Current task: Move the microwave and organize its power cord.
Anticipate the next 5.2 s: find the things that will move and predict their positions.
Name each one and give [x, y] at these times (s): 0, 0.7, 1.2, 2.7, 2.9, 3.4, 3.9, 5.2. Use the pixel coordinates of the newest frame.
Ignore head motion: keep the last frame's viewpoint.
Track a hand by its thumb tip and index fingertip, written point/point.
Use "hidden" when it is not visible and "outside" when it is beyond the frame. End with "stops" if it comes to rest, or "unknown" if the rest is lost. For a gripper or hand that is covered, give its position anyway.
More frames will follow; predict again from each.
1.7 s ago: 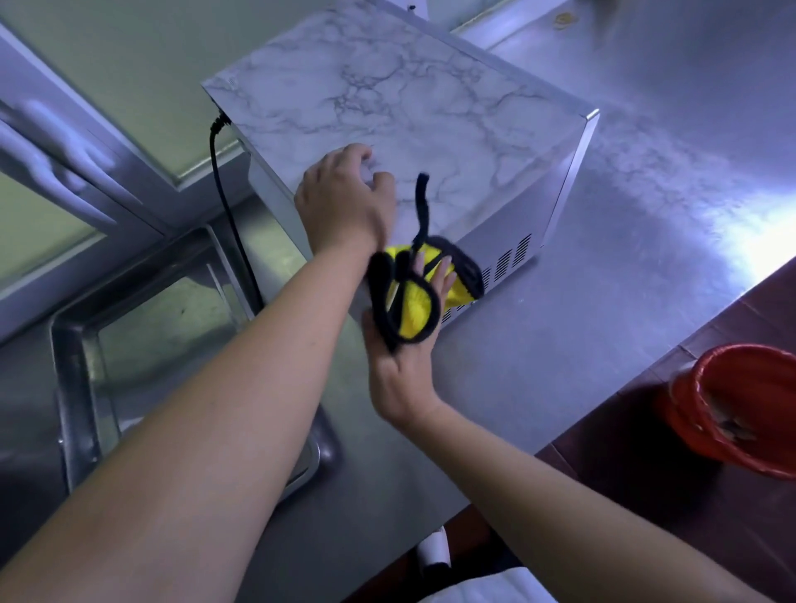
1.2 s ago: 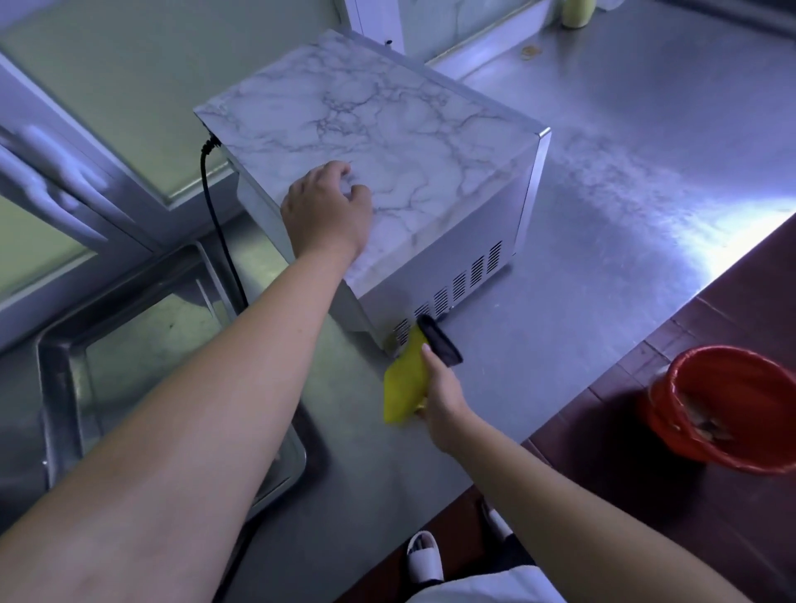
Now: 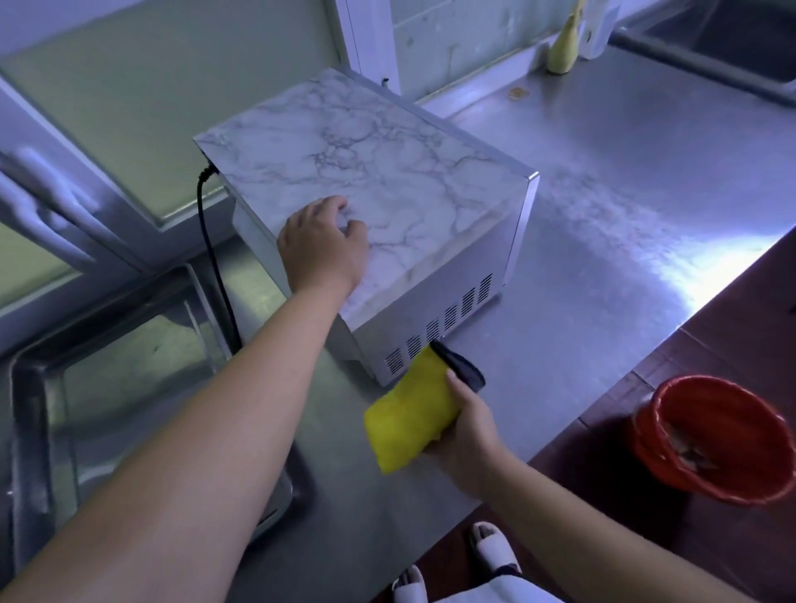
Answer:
yellow cloth with black trim: [417, 407] [417, 346] [488, 371] [491, 435] [517, 418] [594, 428] [537, 401] [648, 264]
left hand: [348, 220]/[342, 201] [350, 219]/[346, 201] [350, 218]/[345, 201] [350, 218]/[339, 204] [346, 221]/[338, 212] [548, 405]/[569, 452] [540, 373]/[555, 386] [592, 280]/[600, 275]
right hand: [433, 375]/[414, 384] [384, 332]/[390, 339] [492, 344]/[481, 350] [483, 423]/[481, 414] [511, 435]/[508, 419] [602, 443]/[612, 375] [546, 445]/[527, 402] [657, 235]/[658, 233]

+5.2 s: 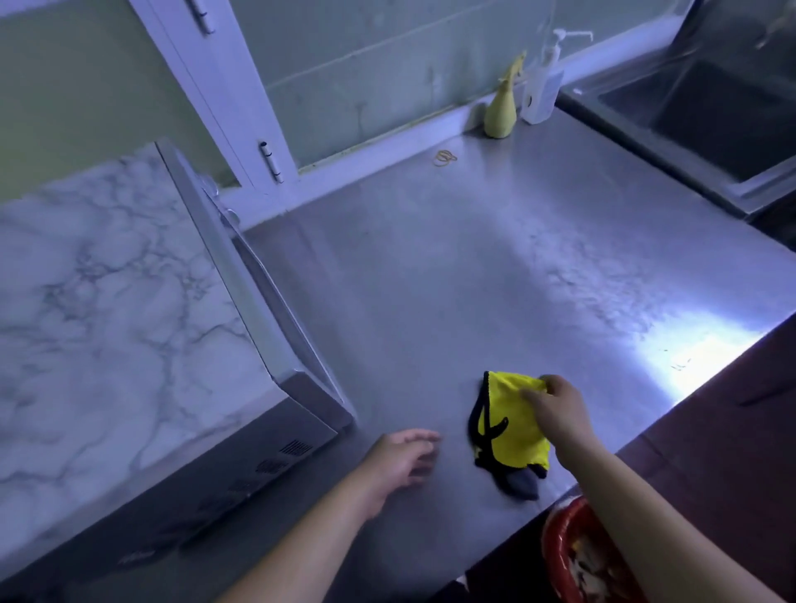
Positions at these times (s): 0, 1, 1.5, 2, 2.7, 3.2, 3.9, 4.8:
microwave with marble-patterned top: [137, 361] [166, 357] [162, 356] [172, 368] [203, 408] [199, 433] stops
yellow cloth with black trim: [510, 426] hidden hidden hidden [458, 451] stops
black power cord: outside outside outside outside outside [117, 487] [109, 484] outside
left hand: [430, 449]/[443, 441] [36, 537]/[15, 514] outside/[53, 498] outside/[30, 519] outside [20, 588]/[23, 563] [16, 535]/[20, 542] outside
right hand: [524, 392]/[529, 386] [83, 231]/[102, 191] [80, 183]/[127, 154] [128, 181]/[182, 153] [280, 229]/[341, 212] outside/[62, 476] outside/[44, 477] outside/[42, 475]

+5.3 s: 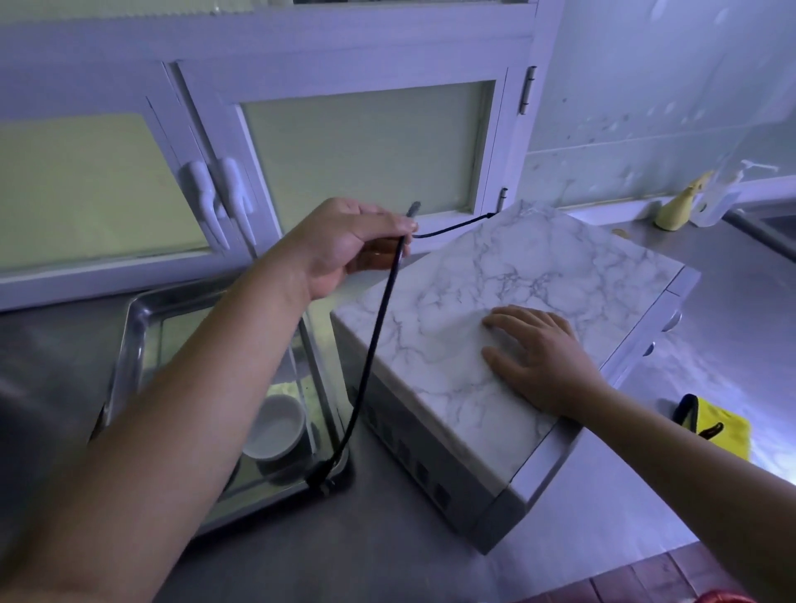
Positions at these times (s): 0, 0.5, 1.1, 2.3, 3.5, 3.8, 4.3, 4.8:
microwave with marble-patterned top: [504, 354] [504, 354] [504, 354] [504, 354] [502, 308] [463, 265] [443, 255] [443, 269]
black power cord: [400, 246] [475, 291] [452, 325] [441, 335] [432, 273] [358, 230] [328, 223] [320, 214]
metal tray with white dishes: [255, 404] [255, 404] [227, 392] [198, 381] stops
left hand: [409, 227]/[413, 231] [473, 276]/[470, 273] [278, 482]/[288, 481] [456, 444]/[398, 385] [407, 345]/[376, 322] [357, 265]/[337, 249] [344, 245]/[318, 238] [343, 249]/[331, 240]
right hand: [488, 348]/[485, 322] [449, 343]/[446, 341] [429, 367]/[430, 360] [416, 360]/[417, 333] [637, 280]/[645, 265] [581, 245]/[596, 234] [564, 234]/[578, 228] [559, 369]/[574, 352]

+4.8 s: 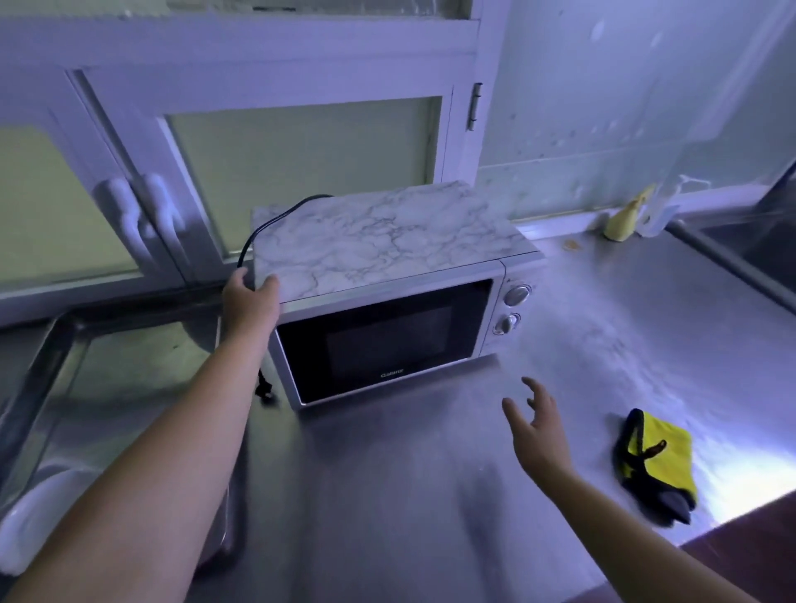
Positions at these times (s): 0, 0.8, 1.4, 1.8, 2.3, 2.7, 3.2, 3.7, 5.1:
yellow cloth with black trim: [659, 460] [659, 460] [653, 463] [683, 465] [746, 464] [676, 473] [559, 493] [559, 495] [549, 500]
black power cord: [249, 241] [368, 214] stops
left hand: [274, 279]/[263, 268] [538, 503]/[555, 500] [570, 532]/[581, 521] [586, 495]/[596, 487] [671, 470]/[631, 396] [635, 468]/[624, 464] [520, 478]/[503, 448] [519, 510]/[517, 488] [506, 509]/[499, 493]
right hand: [507, 399]/[522, 379] [714, 490]/[704, 473] [671, 425]/[653, 415] [706, 428]/[703, 427] [783, 457]/[761, 450] [762, 471]/[724, 435] [600, 487]/[601, 455] [605, 535]/[618, 534] [587, 561]/[595, 570]

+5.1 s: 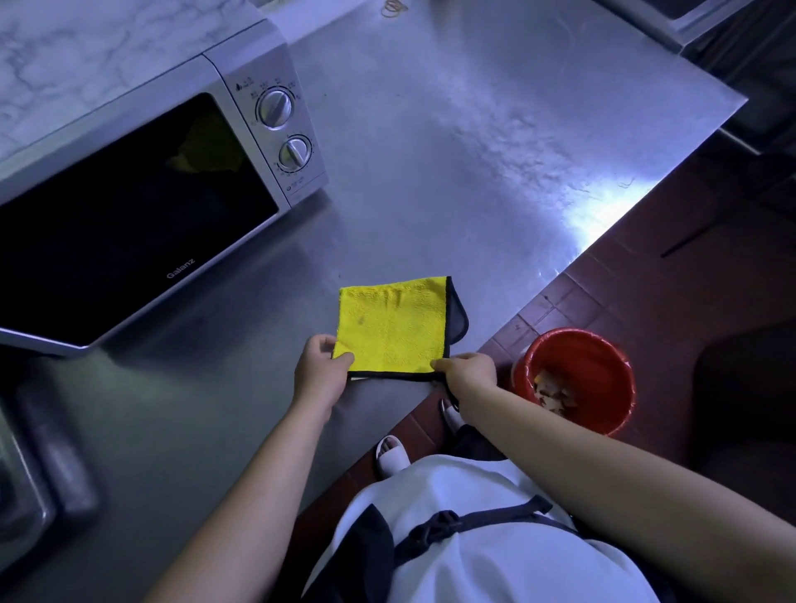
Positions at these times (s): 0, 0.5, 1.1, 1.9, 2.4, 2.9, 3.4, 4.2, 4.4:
yellow cloth with black trim: [394, 328] [394, 322] [403, 313] [406, 305] [421, 288] [447, 209] [419, 60] [360, 32] [360, 27]
left hand: [349, 356]/[341, 344] [374, 375]/[360, 340] [369, 369]/[373, 340] [372, 324]/[370, 324] [381, 319]/[386, 290] [406, 225]/[397, 210] [389, 84]/[380, 75] [341, 69]/[338, 56] [342, 61]/[339, 46]
right hand: [430, 367]/[439, 370] [418, 343]/[426, 344] [455, 332]/[458, 320] [458, 303]/[455, 279] [476, 291]/[466, 274] [487, 189]/[475, 180] [451, 37]/[439, 34] [397, 37]/[388, 29] [394, 28]/[388, 18]

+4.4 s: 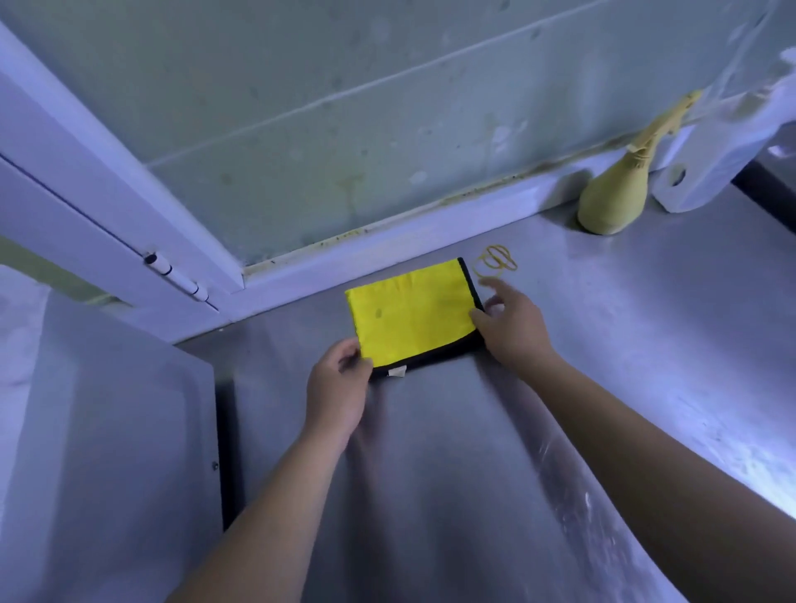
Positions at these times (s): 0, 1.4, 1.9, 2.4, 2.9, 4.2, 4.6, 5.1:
yellow cloth with black trim: [414, 315] [391, 337] stops
black power cord: outside outside outside outside outside hidden outside [72, 377]
rubber band: [498, 259] hidden hidden hidden hidden hidden hidden outside
left hand: [368, 362]/[369, 342] outside outside outside outside unknown
right hand: [478, 310]/[474, 288] outside/[399, 602] outside unknown

